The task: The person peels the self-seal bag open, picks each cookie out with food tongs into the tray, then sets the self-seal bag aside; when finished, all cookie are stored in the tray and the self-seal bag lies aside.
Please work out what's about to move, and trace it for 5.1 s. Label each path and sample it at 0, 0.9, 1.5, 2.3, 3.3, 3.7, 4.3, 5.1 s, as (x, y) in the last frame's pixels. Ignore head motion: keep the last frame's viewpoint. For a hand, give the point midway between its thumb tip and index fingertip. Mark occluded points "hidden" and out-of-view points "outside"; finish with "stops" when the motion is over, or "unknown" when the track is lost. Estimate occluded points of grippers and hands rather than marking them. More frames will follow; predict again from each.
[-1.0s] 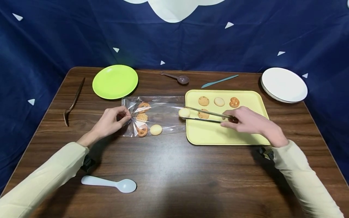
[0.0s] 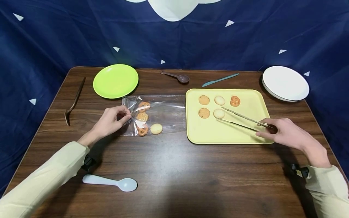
metal food tongs: (246, 122) (191, 117) (182, 118) (186, 118) (260, 121) (262, 122) (232, 115) (180, 107)
pale oval cookie: (156, 128) (156, 128) (156, 126) (160, 122) (232, 111) stops
right hand: (256, 133) (198, 121) (188, 120) (194, 122) (267, 129) (271, 132) (241, 124) (180, 109)

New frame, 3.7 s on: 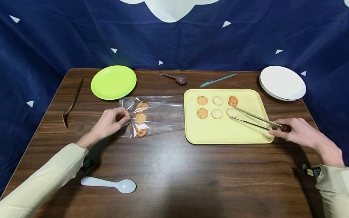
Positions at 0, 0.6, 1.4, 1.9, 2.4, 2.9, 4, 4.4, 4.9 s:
metal food tongs: (260, 122) (229, 115) (178, 107) (168, 106) (167, 107) (179, 108) (211, 112) (234, 128) (238, 130)
pretzel-shaped cookie: (142, 107) (142, 107) (142, 107) (142, 107) (140, 108) (153, 109) (184, 110) (203, 126) (204, 128)
right hand: (269, 132) (239, 124) (178, 109) (169, 107) (168, 107) (183, 112) (219, 116) (240, 132) (245, 135)

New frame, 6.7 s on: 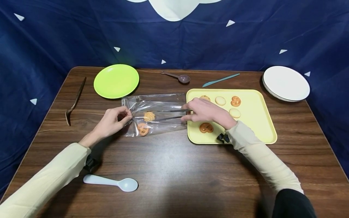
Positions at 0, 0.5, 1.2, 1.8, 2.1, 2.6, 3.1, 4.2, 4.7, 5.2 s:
metal food tongs: (174, 114) (204, 113) (252, 129) (244, 122) (213, 116) (180, 116) (171, 115) (170, 116) (170, 120) (173, 119)
round swirl cookie: (149, 116) (180, 112) (222, 124) stops
pretzel-shaped cookie: (143, 130) (143, 130) (143, 130) (143, 130) (143, 130) (143, 130) (143, 130) (144, 125) (145, 125) (148, 123)
right hand: (177, 116) (211, 117) (258, 134) (250, 127) (220, 122) (185, 118) (177, 114) (178, 119) (177, 123) (180, 122)

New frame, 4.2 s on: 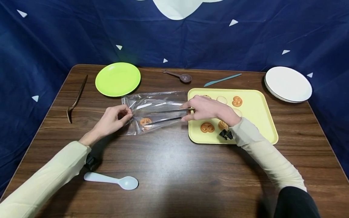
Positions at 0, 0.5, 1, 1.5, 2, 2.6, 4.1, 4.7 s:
metal food tongs: (171, 115) (171, 119) (174, 118) (179, 114) (202, 111) (265, 128) (299, 130) (297, 127)
pretzel-shaped cookie: (146, 124) (146, 124) (149, 122) (155, 116) (176, 110) (231, 119) (245, 127) (245, 127)
right hand: (179, 118) (178, 123) (181, 122) (184, 116) (209, 114) (273, 134) (305, 141) (301, 138)

